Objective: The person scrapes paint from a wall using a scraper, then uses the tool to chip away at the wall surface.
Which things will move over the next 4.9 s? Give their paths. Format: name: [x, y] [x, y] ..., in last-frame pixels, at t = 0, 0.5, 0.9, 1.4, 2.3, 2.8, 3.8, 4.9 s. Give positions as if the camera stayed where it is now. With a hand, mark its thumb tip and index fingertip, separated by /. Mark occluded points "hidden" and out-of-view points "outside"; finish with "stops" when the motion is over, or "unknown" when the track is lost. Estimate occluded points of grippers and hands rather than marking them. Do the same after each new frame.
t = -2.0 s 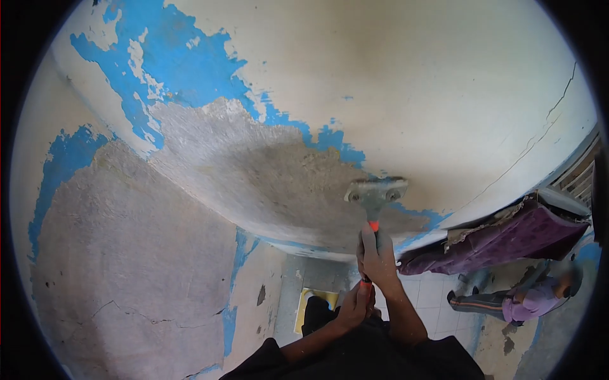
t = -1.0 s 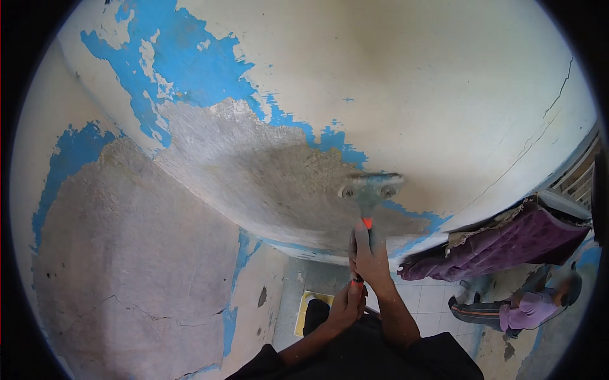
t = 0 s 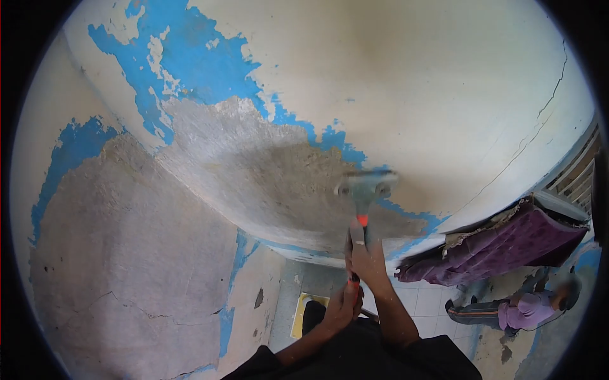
wide metal paint scraper with red and black handle: [363, 219] [359, 202] [357, 215] [371, 195] [370, 191] [370, 196] [381, 213] [380, 214]
left hand: [351, 281]/[361, 294] [347, 274]/[359, 288] [347, 282]/[360, 295] [349, 271]/[361, 285] [347, 266]/[356, 281] [345, 267]/[353, 283] [353, 280]/[358, 296] [352, 279]/[357, 297]
right hand: [353, 221]/[351, 241] [349, 205]/[350, 235] [346, 219]/[346, 238] [365, 202]/[357, 230] [361, 196]/[355, 220] [362, 200]/[354, 224] [378, 212]/[368, 236] [373, 215]/[366, 238]

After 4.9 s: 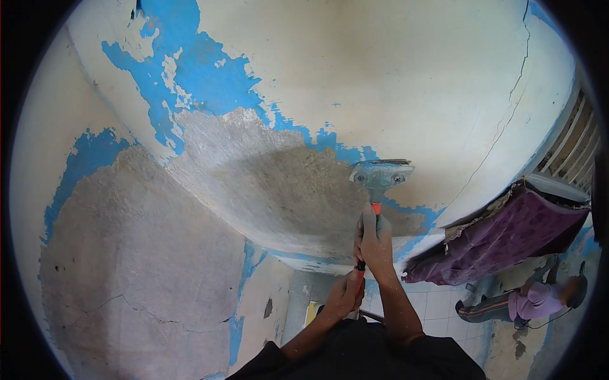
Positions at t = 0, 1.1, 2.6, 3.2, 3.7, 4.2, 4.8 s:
wide metal paint scraper with red and black handle: [376, 207] [380, 209] [383, 194] [370, 210] [345, 198] [311, 174] [285, 179]
left hand: [354, 272]/[360, 290] [359, 267]/[365, 284] [362, 260]/[368, 278] [354, 267]/[362, 284] [335, 258]/[347, 275] [307, 254]/[328, 263] [284, 250]/[304, 260]
right hand: [368, 207]/[363, 229] [372, 208]/[368, 229] [375, 195]/[371, 221] [360, 213]/[358, 234] [335, 201]/[336, 225] [294, 174]/[299, 198] [269, 181]/[275, 205]

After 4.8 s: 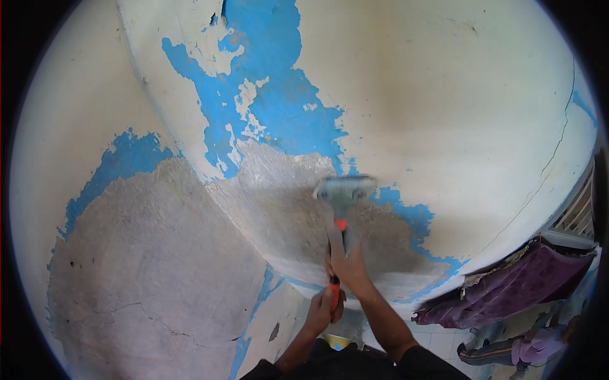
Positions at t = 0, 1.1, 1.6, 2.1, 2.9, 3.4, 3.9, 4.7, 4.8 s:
wide metal paint scraper with red and black handle: [341, 224] [314, 118] [262, 17] [297, 95] [337, 239] [349, 248] [348, 257] [356, 246] [354, 252]
left hand: [327, 288]/[343, 298] [298, 228]/[319, 249] [283, 148]/[319, 182] [296, 202]/[316, 231] [317, 295]/[321, 311] [324, 300]/[326, 314] [329, 309]/[330, 326] [336, 300]/[338, 318] [336, 305]/[338, 322]
right hand: [332, 227]/[332, 249] [290, 110]/[294, 152] [241, 21]/[260, 68] [279, 133]/[273, 108] [315, 247]/[320, 264] [346, 253]/[332, 267] [345, 260]/[335, 278] [354, 247]/[342, 267] [351, 254]/[339, 273]

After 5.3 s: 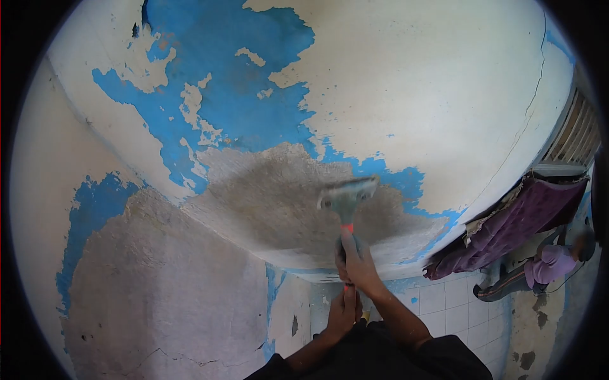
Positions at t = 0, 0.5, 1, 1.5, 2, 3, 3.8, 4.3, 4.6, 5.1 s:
wide metal paint scraper with red and black handle: [348, 227] [346, 234] [343, 231] [341, 221] [340, 218] [355, 213] [355, 226] [356, 225] [354, 233] [357, 223]
left hand: [350, 290]/[357, 305] [348, 293]/[355, 310] [345, 292]/[353, 308] [340, 285]/[350, 302] [339, 284]/[348, 302] [348, 280]/[356, 298] [350, 289]/[362, 309] [351, 290]/[362, 311] [351, 295]/[360, 312] [352, 290]/[360, 307]
right hand: [345, 233]/[341, 256] [342, 236]/[338, 259] [339, 233]/[337, 257] [335, 225]/[333, 251] [333, 222]/[333, 250] [348, 217]/[346, 244] [350, 231]/[348, 256] [350, 230]/[350, 255] [350, 236]/[348, 258] [352, 229]/[350, 253]

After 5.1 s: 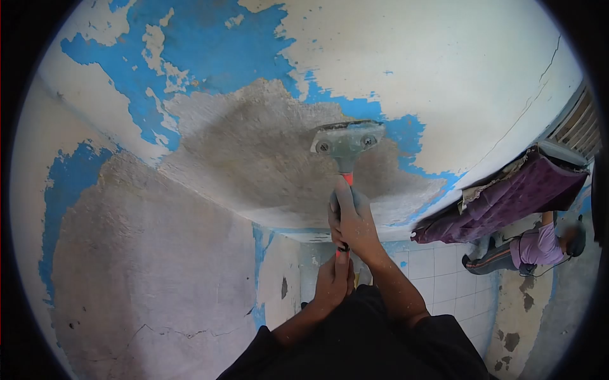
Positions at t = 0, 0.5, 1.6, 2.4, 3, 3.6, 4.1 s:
wide metal paint scraper with red and black handle: [347, 178] [353, 168] [355, 193] [356, 195] [364, 180] [362, 182] [362, 188]
left hand: [341, 253]/[349, 273] [342, 245]/[349, 264] [351, 259]/[355, 274] [354, 259]/[360, 276] [366, 248]/[377, 265] stops
right hand: [341, 182]/[339, 211] [348, 173]/[343, 204] [350, 193]/[348, 218] [351, 196]/[350, 221] [365, 187]/[364, 213] [362, 190]/[364, 215] [361, 193]/[364, 214]

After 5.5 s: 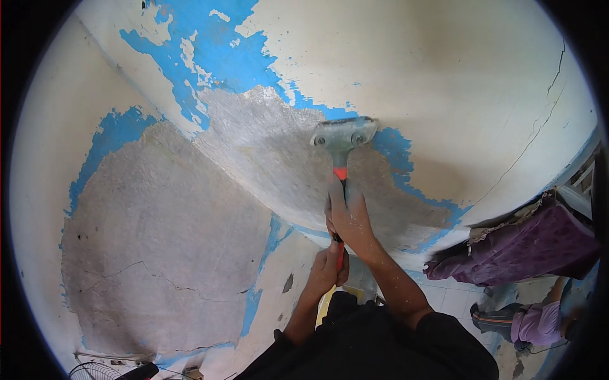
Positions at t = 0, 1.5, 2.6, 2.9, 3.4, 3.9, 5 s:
wide metal paint scraper with red and black handle: [341, 173] [339, 196] [357, 209] [364, 195] [367, 218] [379, 214] [380, 223]
left hand: [332, 242]/[342, 269] [325, 255]/[329, 279] [336, 260]/[337, 279] [348, 253]/[352, 273] [344, 265]/[342, 283] [353, 257]/[349, 270] [358, 262]/[354, 276]
right hand: [332, 181]/[333, 203] [329, 198]/[328, 221] [350, 208]/[345, 228] [362, 199]/[352, 216] [365, 217]/[353, 235] [377, 216]/[362, 232] [374, 220]/[365, 235]

